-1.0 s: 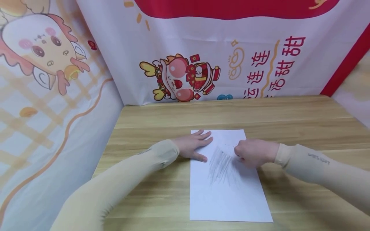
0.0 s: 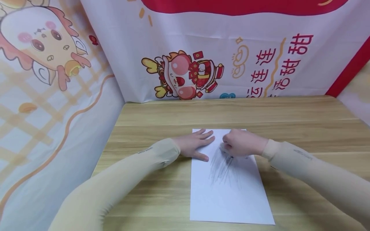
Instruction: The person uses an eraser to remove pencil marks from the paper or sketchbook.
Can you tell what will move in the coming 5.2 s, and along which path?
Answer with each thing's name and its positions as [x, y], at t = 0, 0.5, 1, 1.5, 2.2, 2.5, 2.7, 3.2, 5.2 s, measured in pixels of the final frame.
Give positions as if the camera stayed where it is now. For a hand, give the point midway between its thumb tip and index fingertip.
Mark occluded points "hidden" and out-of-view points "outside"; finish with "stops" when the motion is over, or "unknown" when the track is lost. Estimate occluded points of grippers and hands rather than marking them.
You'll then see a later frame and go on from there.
small white eraser: [223, 146] [229, 154] [239, 156] [219, 145] [219, 143] [224, 148] [234, 156] [231, 143] [231, 139]
right hand: [223, 148] [230, 156] [240, 156] [218, 146] [219, 145] [224, 150] [236, 156] [231, 146] [231, 141]

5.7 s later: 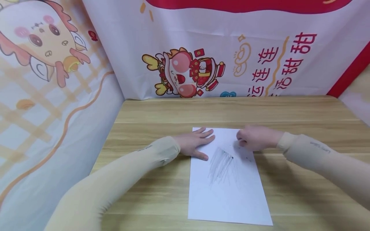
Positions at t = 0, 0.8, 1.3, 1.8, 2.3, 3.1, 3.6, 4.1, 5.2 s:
small white eraser: [238, 143] [243, 152] [245, 146] [224, 137] [227, 145] [223, 141] [239, 153] [226, 143] [228, 144]
right hand: [235, 143] [245, 153] [246, 147] [223, 138] [227, 148] [223, 143] [243, 154] [227, 145] [228, 147]

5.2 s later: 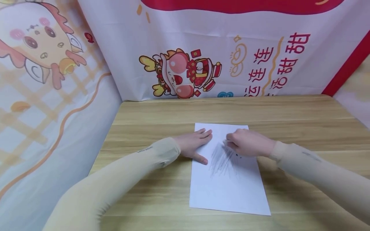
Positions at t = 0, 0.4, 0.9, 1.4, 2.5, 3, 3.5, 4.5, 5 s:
small white eraser: [226, 143] [220, 143] [245, 159] [223, 144] [236, 154] [222, 144] [237, 153] [242, 159] [218, 141]
right hand: [226, 146] [220, 145] [250, 161] [225, 148] [236, 156] [224, 146] [237, 153] [245, 159] [219, 143]

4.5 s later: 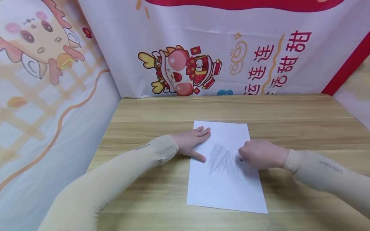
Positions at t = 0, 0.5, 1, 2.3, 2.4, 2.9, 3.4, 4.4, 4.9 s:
small white eraser: [240, 157] [217, 139] [229, 146] [221, 140] [228, 144] [227, 145] [219, 143] [220, 145] [225, 149]
right hand: [243, 157] [218, 141] [224, 144] [222, 143] [227, 146] [227, 147] [220, 144] [219, 148] [226, 152]

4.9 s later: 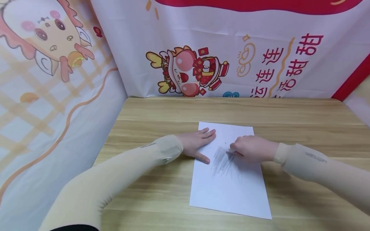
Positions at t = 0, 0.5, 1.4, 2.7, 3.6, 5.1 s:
small white eraser: [230, 151] [242, 155] [246, 162] [244, 161] [242, 159] [231, 153]
right hand: [231, 154] [243, 155] [248, 162] [245, 162] [241, 159] [233, 154]

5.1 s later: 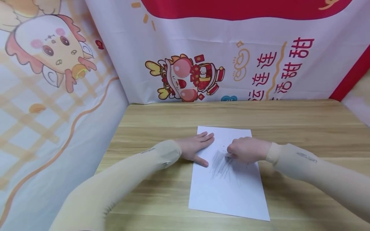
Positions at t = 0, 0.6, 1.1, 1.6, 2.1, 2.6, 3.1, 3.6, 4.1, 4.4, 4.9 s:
small white eraser: [228, 155] [240, 163] [223, 149] [221, 152] [219, 151] [241, 165] [218, 147] [222, 155] [239, 164] [241, 164] [217, 147]
right hand: [230, 156] [242, 164] [223, 151] [219, 152] [218, 152] [241, 166] [217, 148] [222, 155] [240, 165] [243, 165] [215, 147]

